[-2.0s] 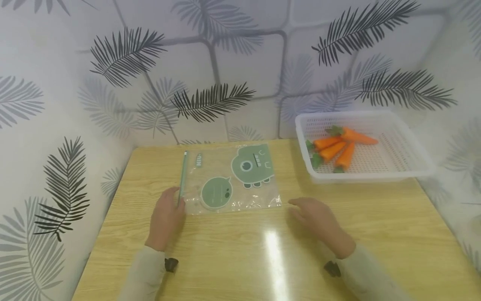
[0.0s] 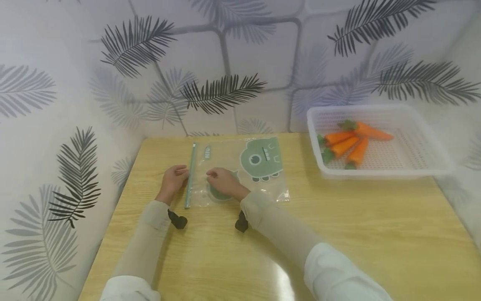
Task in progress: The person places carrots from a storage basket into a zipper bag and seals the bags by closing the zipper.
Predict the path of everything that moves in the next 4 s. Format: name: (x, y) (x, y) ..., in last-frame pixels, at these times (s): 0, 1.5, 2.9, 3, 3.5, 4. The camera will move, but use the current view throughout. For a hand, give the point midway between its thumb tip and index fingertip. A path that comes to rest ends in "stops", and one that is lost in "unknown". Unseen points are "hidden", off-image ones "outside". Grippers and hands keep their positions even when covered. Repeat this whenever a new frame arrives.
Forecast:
clear zipper bag with green dinosaur print: (238, 170) (244, 171) (231, 174) (227, 176) (228, 176) (232, 175)
left hand: (194, 168) (204, 173) (190, 180) (190, 177) (205, 182) (209, 178)
right hand: (211, 174) (215, 170) (218, 171) (219, 173) (227, 181) (264, 178)

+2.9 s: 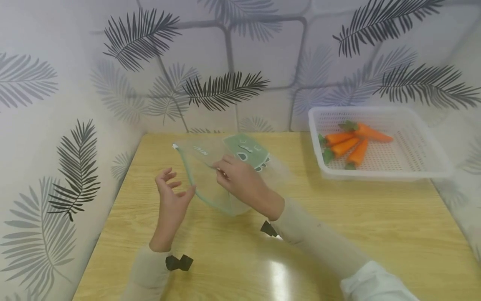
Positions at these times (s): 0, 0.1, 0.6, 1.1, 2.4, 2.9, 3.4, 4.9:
left hand: (191, 176) (191, 173) (207, 179) (210, 175) (217, 169) (216, 162) (223, 163) (223, 166)
right hand: (220, 168) (220, 170) (228, 179) (265, 177) (280, 167) (292, 159) (292, 154) (339, 141)

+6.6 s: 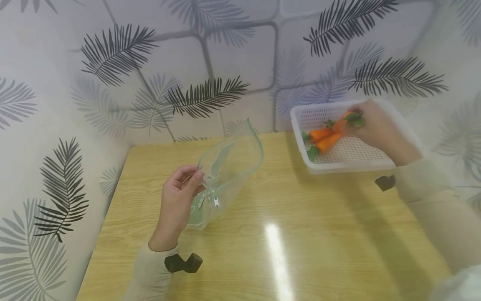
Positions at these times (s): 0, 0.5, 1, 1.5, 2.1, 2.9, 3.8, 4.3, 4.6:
orange carrot with green leaves: (344, 122) (330, 109) (299, 120) (267, 137) (256, 140) (247, 144) (213, 181) stops
left hand: (206, 170) (208, 170) (209, 170) (213, 170) (216, 171) (217, 171) (210, 171) (207, 172) (205, 172)
right hand: (336, 124) (330, 111) (305, 123) (271, 139) (257, 141) (249, 143) (292, 124) (315, 133) (312, 143)

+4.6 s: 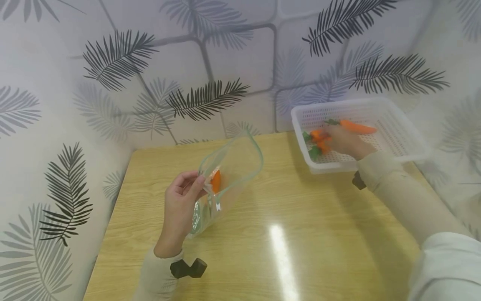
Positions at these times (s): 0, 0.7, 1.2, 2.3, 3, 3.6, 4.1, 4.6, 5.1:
orange carrot with green leaves: (324, 146) (322, 146) (321, 145) hidden (338, 115) (331, 100) (302, 114) (272, 137) (254, 142)
right hand: (313, 143) (313, 148) (313, 146) (318, 139) (321, 120) (323, 99) (300, 113) (268, 133) (252, 140)

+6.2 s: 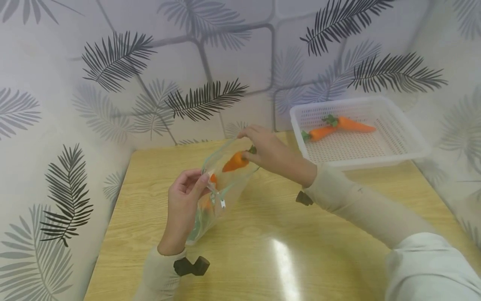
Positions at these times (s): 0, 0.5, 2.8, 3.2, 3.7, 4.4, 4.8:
orange carrot with green leaves: (238, 161) (216, 184) stops
orange carrot with green leaves: (321, 133) (321, 133) hidden (322, 138) (320, 138) (315, 125) (318, 113)
right hand: (241, 147) (254, 137) unknown

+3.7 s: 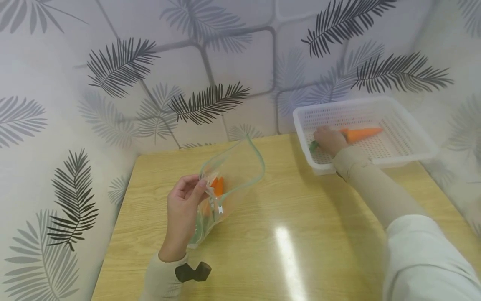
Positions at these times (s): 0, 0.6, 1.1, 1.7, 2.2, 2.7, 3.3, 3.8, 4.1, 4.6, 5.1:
orange carrot with green leaves: (323, 140) (318, 127) (321, 114) (314, 98) (289, 111) (269, 136) (250, 147) (244, 151) (243, 152) (240, 156) (224, 195)
right hand: (316, 142) (311, 133) (314, 117) (309, 104) (292, 115) (271, 138) (250, 149) (244, 153) (244, 153) (242, 156) (259, 145)

